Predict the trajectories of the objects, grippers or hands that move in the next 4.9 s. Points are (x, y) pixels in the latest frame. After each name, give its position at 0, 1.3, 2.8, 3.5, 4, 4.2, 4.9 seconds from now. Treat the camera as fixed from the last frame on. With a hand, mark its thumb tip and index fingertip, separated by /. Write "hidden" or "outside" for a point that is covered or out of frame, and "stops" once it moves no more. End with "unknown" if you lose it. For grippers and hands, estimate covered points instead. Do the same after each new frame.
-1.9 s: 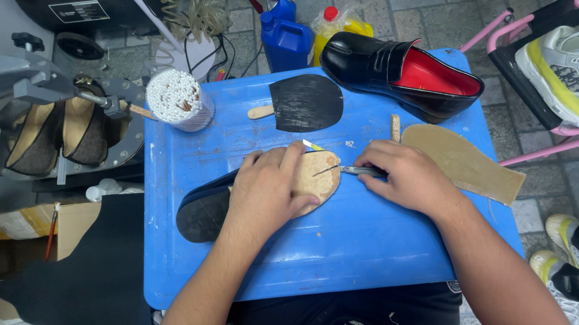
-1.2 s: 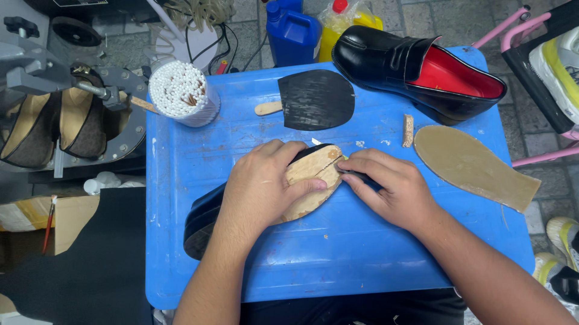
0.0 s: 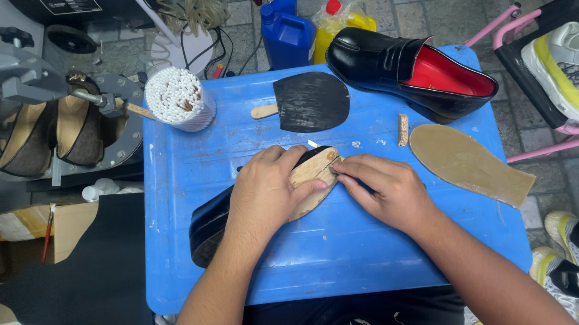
red and metal utility knife: (366, 183) (370, 179) (370, 177) (383, 161) (374, 176) (380, 180) (375, 187)
right hand: (341, 180)/(337, 166) (341, 176)/(337, 164) (341, 172)/(338, 160) (369, 145)/(369, 131) (341, 174)/(339, 162) stops

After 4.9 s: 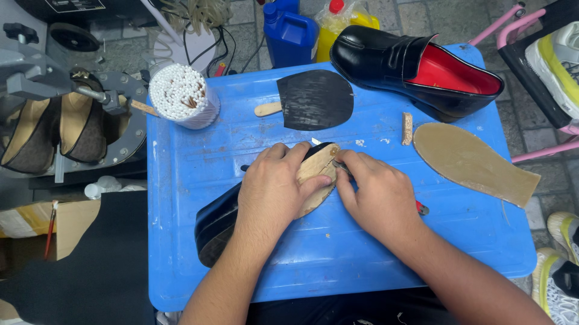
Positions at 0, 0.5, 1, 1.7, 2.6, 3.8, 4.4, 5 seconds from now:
red and metal utility knife: (378, 185) (356, 184) (356, 179) (356, 171) (385, 162) (387, 164) (381, 162) (374, 168)
left hand: (331, 184)/(304, 148) (330, 185)/(305, 147) (330, 185)/(304, 146) (330, 185)/(303, 148) (329, 189)/(316, 146) (322, 204)/(318, 157) (323, 204)/(318, 158) (322, 211)/(322, 163)
right hand: (339, 171)/(341, 159) (337, 173)/(340, 159) (337, 169)/(339, 155) (341, 165)/(337, 161) (351, 166)/(352, 160) (352, 180)/(351, 174) (338, 186)/(351, 181) (341, 190)/(360, 182)

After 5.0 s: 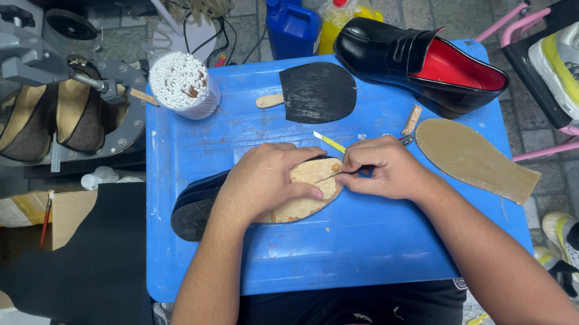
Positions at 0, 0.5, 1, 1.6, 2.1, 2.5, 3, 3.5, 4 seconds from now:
black loafer with tan stripped sole: (257, 196) (258, 201) (258, 201) (260, 198) (261, 204) (259, 210) (256, 205) (261, 201) (265, 214)
red and metal utility knife: (375, 161) (381, 162) (386, 164) (418, 214) stops
left hand: (321, 202)/(323, 154) (323, 211)/(329, 164) (322, 209)/(343, 163) (337, 184)/(332, 172) (335, 189)/(344, 170) (334, 184)/(335, 164) (336, 186)/(336, 174) (339, 155)/(335, 148) (304, 179)/(296, 164)
right hand: (340, 183)/(360, 175) (350, 193)/(369, 183) (365, 169)/(371, 161) (363, 147)/(370, 138) (341, 193)/(335, 151) (336, 185)/(331, 156) (329, 180)/(338, 165) (342, 170)/(343, 164) (342, 183)/(344, 175)

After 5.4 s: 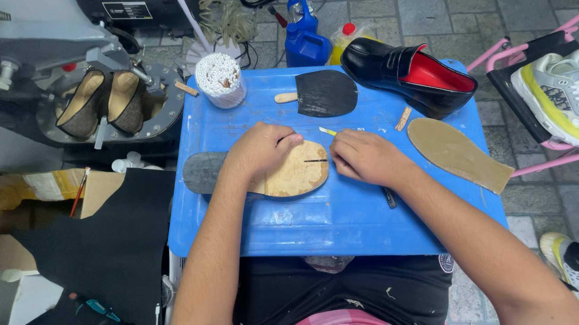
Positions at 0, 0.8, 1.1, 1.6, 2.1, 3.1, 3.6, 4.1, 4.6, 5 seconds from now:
black loafer with tan stripped sole: (256, 171) (256, 168) (256, 169) (256, 168) (254, 168) (254, 186) (260, 185) stops
red and metal utility knife: (387, 191) (387, 191) (387, 191) (387, 191) (387, 191) (335, 177) (320, 181) stops
left hand: (302, 138)/(296, 141) (303, 138)/(298, 140) (303, 138)/(298, 140) (302, 138)/(298, 140) (302, 139)/(298, 140) (290, 143)/(268, 140) (300, 143)/(278, 141) stops
right hand: (337, 159)/(340, 153) (328, 176)/(328, 162) (328, 175)/(326, 161) (333, 170)/(327, 159) (326, 173)/(325, 164) (323, 155)/(324, 147) (313, 152)/(315, 132) stops

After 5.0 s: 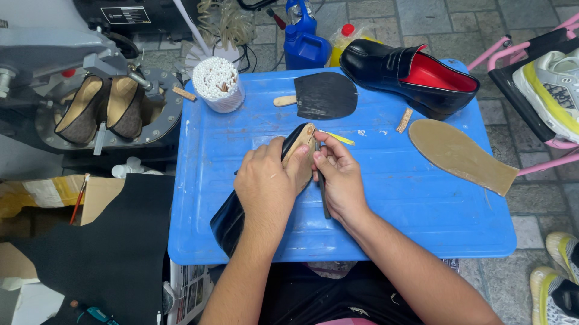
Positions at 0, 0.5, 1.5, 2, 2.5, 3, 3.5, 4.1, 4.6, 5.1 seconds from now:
black loafer with tan stripped sole: (263, 188) (266, 190) (264, 189) (260, 182) (264, 177) (316, 113) (302, 127) (298, 124) stops
red and metal utility knife: (322, 182) (328, 183) (421, 167) stops
left hand: (305, 149)/(281, 143) (306, 149)/(285, 147) (324, 181)/(320, 156) (309, 163)/(310, 157) (306, 171)/(308, 163) (336, 174)/(337, 166) (339, 183)/(339, 171) (335, 184)/(333, 173) (337, 182)/(339, 165) (335, 179)/(334, 172)
right hand: (315, 155)/(315, 136) (328, 151)/(327, 135) outside/(361, 306) (334, 290)/(328, 275) (305, 182)/(294, 160) (359, 130)/(360, 116) (330, 149)/(335, 131) (323, 152)/(333, 137) (328, 145)/(333, 136) (328, 143)/(332, 135)

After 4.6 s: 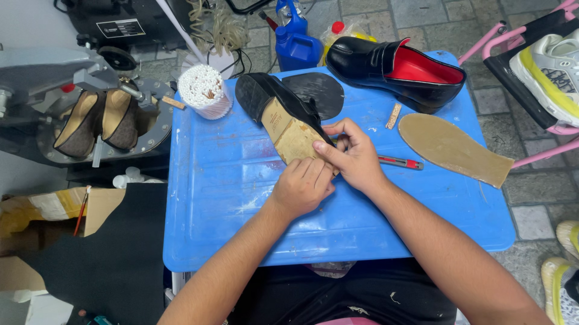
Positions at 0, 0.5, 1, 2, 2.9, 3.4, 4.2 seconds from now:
black loafer with tan stripped sole: (287, 124) (287, 125) (286, 122) (284, 114) (294, 107) stops
red and metal utility knife: (396, 162) (396, 162) (396, 162) (368, 131) (388, 94) (381, 95) (380, 93)
left hand: (330, 181)/(330, 164) (325, 179)/(324, 171) (327, 180)/(328, 170) (322, 132)/(325, 110) (351, 109)/(339, 107) stops
right hand: (318, 145)/(323, 135) (318, 143)/(323, 134) (319, 142)/(324, 136) (362, 156)/(362, 143) (362, 146)/(359, 140) (360, 148)/(356, 141) (352, 149)/(357, 143)

